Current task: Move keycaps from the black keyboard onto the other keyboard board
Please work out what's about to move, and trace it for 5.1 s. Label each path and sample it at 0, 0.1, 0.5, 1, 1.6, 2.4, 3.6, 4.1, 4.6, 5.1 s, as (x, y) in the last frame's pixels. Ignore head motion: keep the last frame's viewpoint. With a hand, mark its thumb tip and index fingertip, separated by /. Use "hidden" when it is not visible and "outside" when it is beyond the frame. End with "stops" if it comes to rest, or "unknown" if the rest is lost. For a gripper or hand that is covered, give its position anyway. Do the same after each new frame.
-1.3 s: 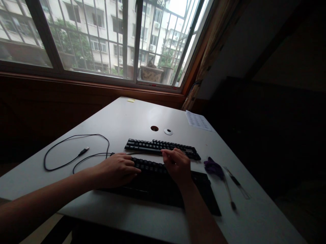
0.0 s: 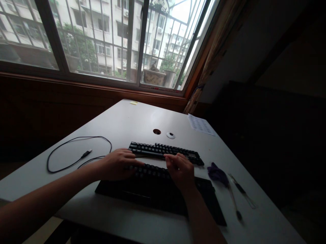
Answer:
black keycap: (156, 144) (156, 144) (156, 144) (156, 144) (156, 144) (153, 142) (146, 178) stops
left hand: (135, 168)/(144, 166) (132, 154)/(140, 154) (123, 136)/(125, 133) (122, 137)/(124, 135) (122, 138)/(125, 136) (122, 138)/(125, 137) (123, 141)/(126, 141) stops
right hand: (168, 157)/(164, 158) (167, 157)/(164, 158) (170, 152)/(166, 146) (162, 146)/(157, 141) (160, 142)/(155, 139) (155, 143)/(152, 141) (149, 179)/(146, 177) stops

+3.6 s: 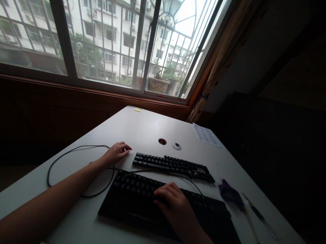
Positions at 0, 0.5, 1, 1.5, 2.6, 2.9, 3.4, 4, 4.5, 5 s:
right hand: (158, 199)/(155, 198) (157, 198)/(153, 198) (159, 198)/(154, 201) (159, 198)/(155, 200) (164, 198)/(158, 195) (162, 202)/(154, 198) (160, 204)/(153, 200) (160, 204)/(153, 199) (173, 188)/(165, 183) (174, 162)/(168, 155)

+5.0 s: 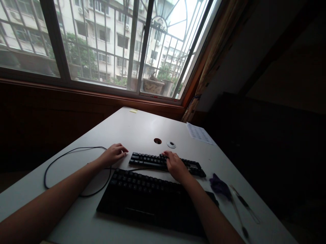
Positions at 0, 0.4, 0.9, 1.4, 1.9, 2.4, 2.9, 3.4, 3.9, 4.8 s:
black keycap: (161, 155) (160, 155) (157, 152) (156, 150) (158, 182) (155, 194) stops
right hand: (168, 159)/(163, 154) (164, 157)/(159, 154) (159, 150)/(157, 150) (156, 151)/(155, 150) (159, 182)/(158, 182) (157, 193)/(154, 194) stops

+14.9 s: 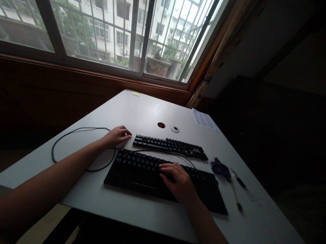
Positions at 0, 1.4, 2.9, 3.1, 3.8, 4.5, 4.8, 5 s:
right hand: (163, 174)/(162, 173) (162, 174)/(165, 173) (161, 173)/(158, 176) (161, 174)/(157, 173) (160, 174)/(158, 175) (161, 174)/(158, 170) stops

